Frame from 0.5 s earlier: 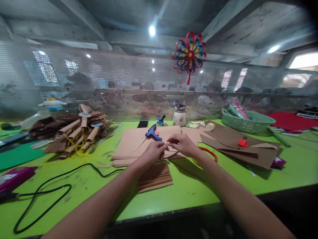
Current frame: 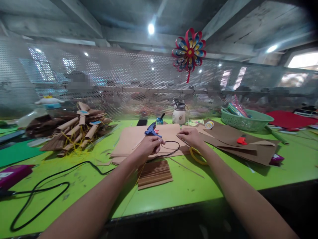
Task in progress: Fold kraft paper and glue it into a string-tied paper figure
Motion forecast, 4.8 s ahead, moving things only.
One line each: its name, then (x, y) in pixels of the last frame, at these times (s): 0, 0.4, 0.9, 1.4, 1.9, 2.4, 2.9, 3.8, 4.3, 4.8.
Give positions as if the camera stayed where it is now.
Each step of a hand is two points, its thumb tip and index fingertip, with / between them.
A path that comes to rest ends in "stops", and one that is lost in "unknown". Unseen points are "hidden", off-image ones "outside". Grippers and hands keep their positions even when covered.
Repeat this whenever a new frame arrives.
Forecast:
scissors with red and yellow handles: (195, 152) (195, 152) (196, 153) (205, 146) hidden (160, 164) (160, 163) (168, 159) (168, 155) (172, 155)
thin yellow string: (161, 139) (145, 160) (141, 162) (137, 167) (138, 167) stops
left hand: (164, 140)/(164, 144) (161, 137)/(162, 140) (156, 133)/(157, 136) (154, 132)/(155, 135) (154, 132)/(155, 135) (152, 131)/(154, 135) (153, 133)/(153, 137) (153, 134)/(154, 137) (154, 134)/(155, 138) (155, 136)/(157, 140)
right hand: (180, 134)/(178, 135) (188, 130)/(185, 128) (197, 154)/(191, 145) (208, 150)/(202, 145) (210, 180)/(201, 172) (174, 156)/(169, 157) (172, 155)/(170, 153) (175, 156)/(174, 154) (170, 157)/(170, 150) (170, 143)/(170, 151)

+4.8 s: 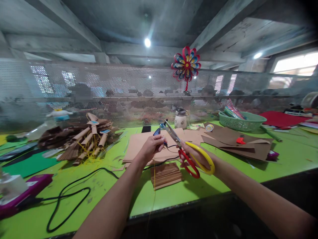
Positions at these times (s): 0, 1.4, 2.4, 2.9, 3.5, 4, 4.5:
scissors with red and yellow handles: (188, 151) (205, 166) stops
thin yellow string: (155, 169) (156, 164) (166, 144) (165, 146) (166, 150) (175, 140) (185, 149)
left hand: (166, 139)/(167, 143) (161, 128)/(162, 131) unknown
right hand: (181, 144)/(180, 152) (197, 159)/(193, 153) (237, 150)/(236, 155) (252, 154)/(251, 159) (209, 162)/(211, 168) (174, 137)/(176, 143) (196, 141)/(194, 146)

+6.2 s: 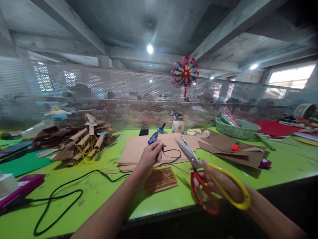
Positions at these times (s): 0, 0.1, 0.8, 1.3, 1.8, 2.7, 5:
scissors with red and yellow handles: (206, 176) (205, 176) (199, 179) (200, 176) (201, 174) (213, 161) (212, 162)
thin yellow string: (169, 167) (169, 167) (172, 168) (176, 171) (173, 171) (167, 170) (167, 141)
left hand: (163, 144)/(166, 147) (163, 144)/(165, 147) (170, 152)/(173, 158) (180, 164)/(181, 171) (174, 158)/(175, 164) (162, 143)/(164, 146) (142, 145)/(141, 150)
right hand: (200, 163)/(195, 180) (199, 163)/(193, 181) (200, 158)/(184, 166) (205, 155)/(185, 161) (210, 154)/(186, 159) (214, 162)/(215, 156) unknown

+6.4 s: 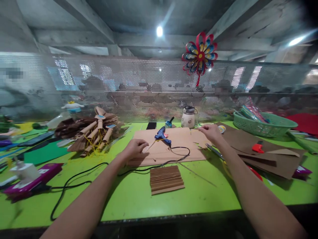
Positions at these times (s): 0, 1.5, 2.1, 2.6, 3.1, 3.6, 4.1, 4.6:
thin yellow string: (174, 136) (179, 134) (182, 139) (189, 133) (182, 144) (177, 151) (180, 161) (180, 160)
left hand: (149, 145)/(148, 147) (146, 142)/(146, 146) (146, 143)/(145, 146) (153, 138)/(153, 143) (160, 150)/(160, 152) (165, 164)/(164, 165) (167, 172)/(167, 173) (165, 163)/(165, 164)
right hand: (199, 128)/(201, 133) (216, 126)/(217, 128) (235, 130)/(234, 131) (238, 121)/(234, 121) (205, 134)/(205, 137) (194, 141)/(191, 141) (196, 155)/(200, 156) (200, 156)/(202, 157)

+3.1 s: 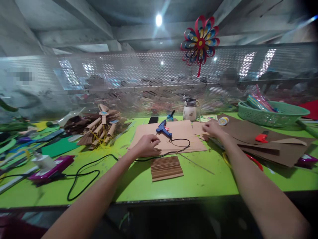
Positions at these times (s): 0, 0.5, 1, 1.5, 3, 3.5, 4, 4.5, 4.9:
thin yellow string: (181, 136) (176, 143) (179, 152) (178, 150) (171, 150) (167, 153) (146, 171) (135, 180) (145, 183)
left hand: (160, 142)/(160, 143) (164, 154)/(164, 155) (165, 162)/(166, 162) (164, 153)/(165, 155) (166, 146)/(169, 137) (161, 150)/(162, 155) (117, 168)/(110, 180) (87, 178)/(81, 186) (137, 171)/(139, 166)
right hand: (205, 125)/(205, 129) (193, 133)/(191, 133) (195, 146)/(199, 147) (199, 147)/(201, 147) (179, 148)/(178, 150) (173, 152)/(173, 154) (179, 170)/(178, 171) (184, 176)/(185, 181) (176, 181)/(179, 185)

